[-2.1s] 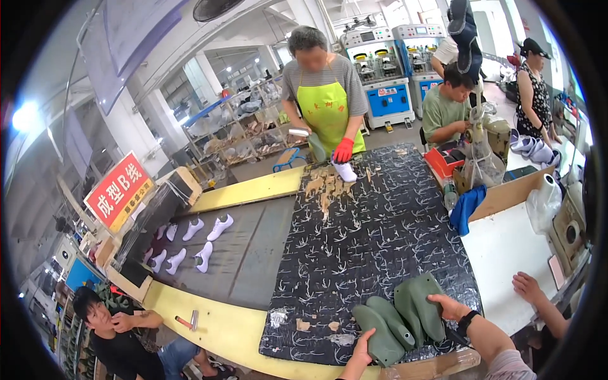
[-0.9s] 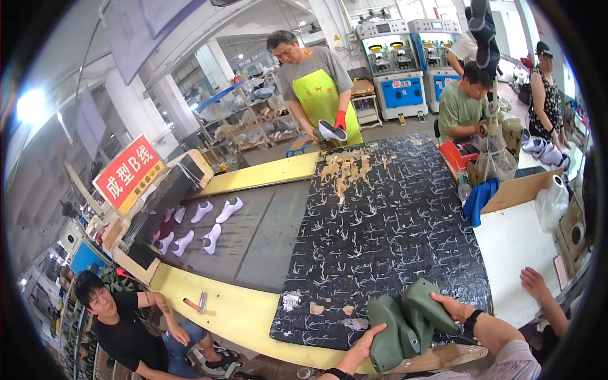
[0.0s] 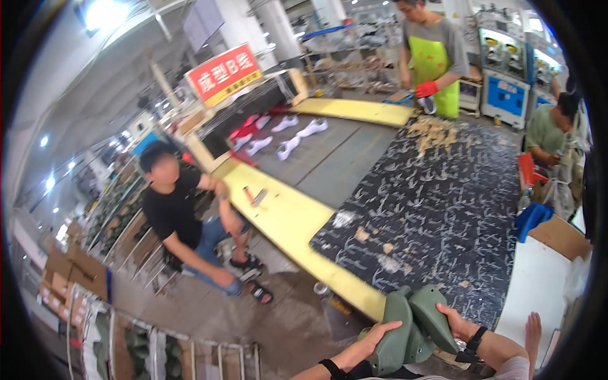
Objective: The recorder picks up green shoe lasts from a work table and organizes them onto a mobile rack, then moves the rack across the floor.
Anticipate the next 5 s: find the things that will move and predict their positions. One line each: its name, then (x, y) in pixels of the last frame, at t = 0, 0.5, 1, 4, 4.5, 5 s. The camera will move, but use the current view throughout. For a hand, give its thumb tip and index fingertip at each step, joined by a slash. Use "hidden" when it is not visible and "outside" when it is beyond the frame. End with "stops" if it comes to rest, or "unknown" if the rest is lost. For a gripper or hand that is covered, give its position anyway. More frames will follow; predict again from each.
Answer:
bunch of green shoe lasts: (412, 327) (347, 363) outside hidden hidden hidden
left hand: (399, 322)/(404, 325) (323, 371)/(331, 360) outside unknown
right hand: (438, 304)/(425, 314) (368, 332)/(363, 335) (106, 375)/(121, 375) (404, 322)/(420, 307) (405, 322)/(420, 308) unknown

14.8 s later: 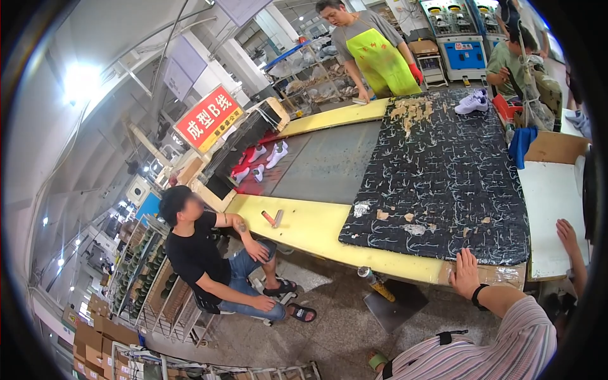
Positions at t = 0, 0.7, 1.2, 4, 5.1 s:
wheeled metal rack with red top shelf: (219, 372) hidden hidden hidden outside
right hand: (454, 274)/(460, 254) (450, 274)/(458, 255) (452, 277)/(459, 257) (451, 276)/(458, 257) (376, 278)/(371, 270)

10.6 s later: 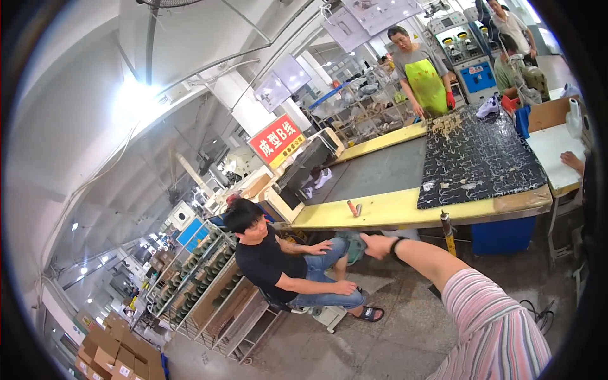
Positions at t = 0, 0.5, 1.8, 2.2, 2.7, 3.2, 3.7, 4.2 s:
right hand: (368, 250)/(363, 236) (414, 301)/(419, 299) (491, 335)/(493, 337) (490, 334)/(491, 334) (488, 327)/(491, 325) (468, 336)/(470, 335) (424, 372)/(427, 369) outside

